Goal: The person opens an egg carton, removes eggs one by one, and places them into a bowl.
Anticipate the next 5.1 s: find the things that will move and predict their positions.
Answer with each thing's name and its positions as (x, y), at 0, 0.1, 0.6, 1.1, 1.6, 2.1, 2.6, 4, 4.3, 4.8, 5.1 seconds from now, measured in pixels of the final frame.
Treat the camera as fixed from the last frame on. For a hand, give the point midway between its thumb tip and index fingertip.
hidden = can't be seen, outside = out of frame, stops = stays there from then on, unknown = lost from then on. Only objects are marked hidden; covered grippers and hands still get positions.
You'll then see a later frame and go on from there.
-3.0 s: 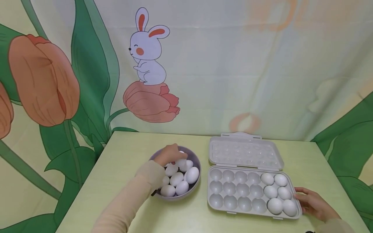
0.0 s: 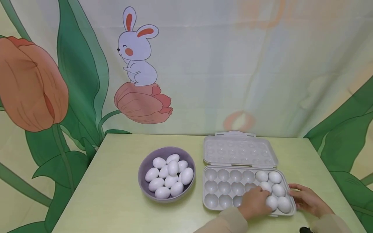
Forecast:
white egg: (272, 203) (272, 203) (271, 203) (266, 188) (243, 158) (198, 147) (164, 155) (165, 157) stops
left hand: (257, 192) (258, 194) (259, 193) (255, 181) (234, 156) (193, 146) (164, 152) (164, 151) (164, 151) (173, 141) (202, 141)

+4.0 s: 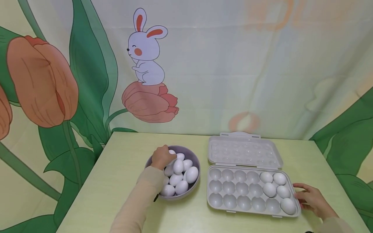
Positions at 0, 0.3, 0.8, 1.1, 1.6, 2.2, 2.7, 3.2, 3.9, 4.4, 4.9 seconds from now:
white egg: (269, 190) (269, 190) (269, 190) (269, 190) (269, 190) (270, 189) (270, 190) (266, 179) (231, 155) (186, 155) (163, 163)
left hand: (169, 150) (169, 150) (179, 140) (207, 141) (248, 172) (258, 181) (258, 180) (255, 175) (223, 154) (181, 154) (164, 159)

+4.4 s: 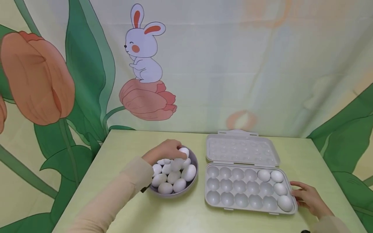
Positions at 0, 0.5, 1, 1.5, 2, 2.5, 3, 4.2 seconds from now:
white egg: (184, 153) (161, 161) stops
left hand: (179, 152) (162, 157) (161, 157) (162, 156) (163, 157) (166, 146) (210, 142) (257, 172)

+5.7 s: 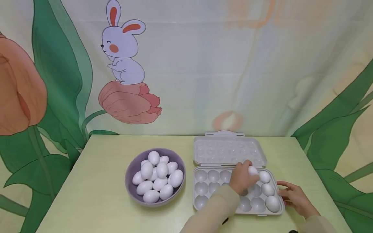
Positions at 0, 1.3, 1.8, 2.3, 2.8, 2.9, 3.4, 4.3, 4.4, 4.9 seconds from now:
white egg: (252, 172) (180, 156) (152, 169) (153, 179) (154, 176) (154, 176) (154, 178) stops
left hand: (243, 166) (179, 156) (152, 166) (151, 173) (153, 173) (153, 173) (154, 173) (154, 173) (154, 172) (180, 153)

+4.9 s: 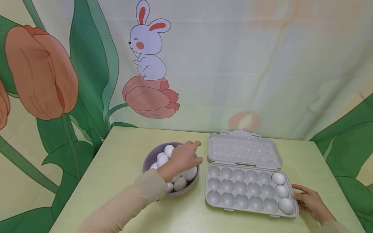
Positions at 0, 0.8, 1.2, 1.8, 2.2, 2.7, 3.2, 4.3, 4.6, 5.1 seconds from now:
white egg: (286, 206) (286, 206) (286, 206) (291, 208) (290, 209) (289, 208) (284, 189) (195, 139) (187, 143) (185, 149)
left hand: (195, 148) (258, 186) (275, 195) (278, 196) (278, 197) (277, 196) (273, 181) (192, 133) (183, 136) (181, 142)

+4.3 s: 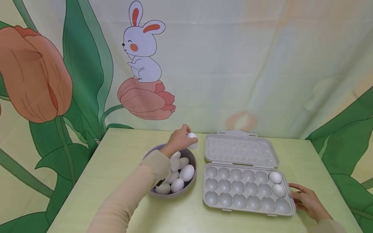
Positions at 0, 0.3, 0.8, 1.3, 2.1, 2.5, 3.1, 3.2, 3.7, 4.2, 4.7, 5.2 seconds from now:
white egg: (191, 140) (183, 144) (181, 150) stops
left hand: (188, 134) (179, 137) (178, 143) (178, 145) (179, 146) (179, 146) (178, 145) (178, 144) (179, 142) (196, 133) (240, 159) (264, 179)

